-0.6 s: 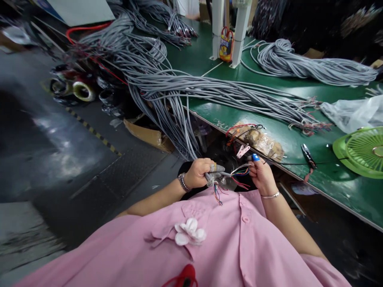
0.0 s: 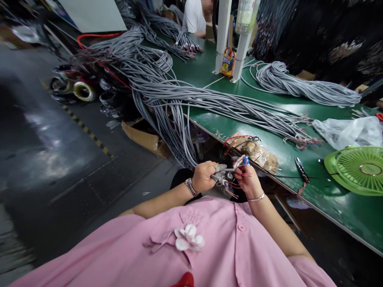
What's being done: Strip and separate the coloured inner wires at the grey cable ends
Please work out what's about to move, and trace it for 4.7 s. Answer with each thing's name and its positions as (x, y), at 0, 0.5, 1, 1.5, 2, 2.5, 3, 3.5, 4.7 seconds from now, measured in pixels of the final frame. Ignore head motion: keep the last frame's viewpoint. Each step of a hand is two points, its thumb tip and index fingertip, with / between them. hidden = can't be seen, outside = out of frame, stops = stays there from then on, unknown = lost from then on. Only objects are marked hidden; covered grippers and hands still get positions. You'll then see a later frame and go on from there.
bunch of grey cables with coloured wire ends: (221, 175) (220, 175) (219, 178) (192, 174) (191, 177) (186, 175) (188, 171) (187, 173) (184, 174)
left hand: (221, 174)/(224, 170) (219, 174)/(224, 170) (221, 177)/(223, 175) (197, 174)/(201, 174) (196, 176)/(200, 178) (188, 176)/(195, 179) (194, 169)/(196, 174) (191, 172)/(196, 175) (187, 174)/(193, 176)
right hand: (241, 160)/(241, 167) (242, 157)/(239, 164) (246, 159)/(240, 167) (241, 169)/(235, 174) (218, 165)/(213, 164) (211, 174)/(213, 180) (213, 185)/(211, 188) (217, 193)/(210, 186) (212, 189)/(211, 185)

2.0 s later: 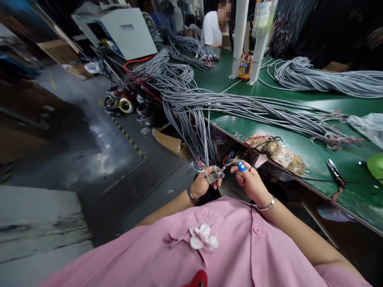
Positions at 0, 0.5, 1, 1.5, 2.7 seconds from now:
left hand: (219, 174)/(221, 177) (212, 174)/(217, 177) (217, 167)/(218, 172) (214, 170)/(218, 173) (210, 171)/(215, 174)
right hand: (239, 164)/(234, 163) (233, 172)/(235, 178) (234, 183)/(232, 186) (240, 190)/(233, 183) (235, 185)/(233, 182)

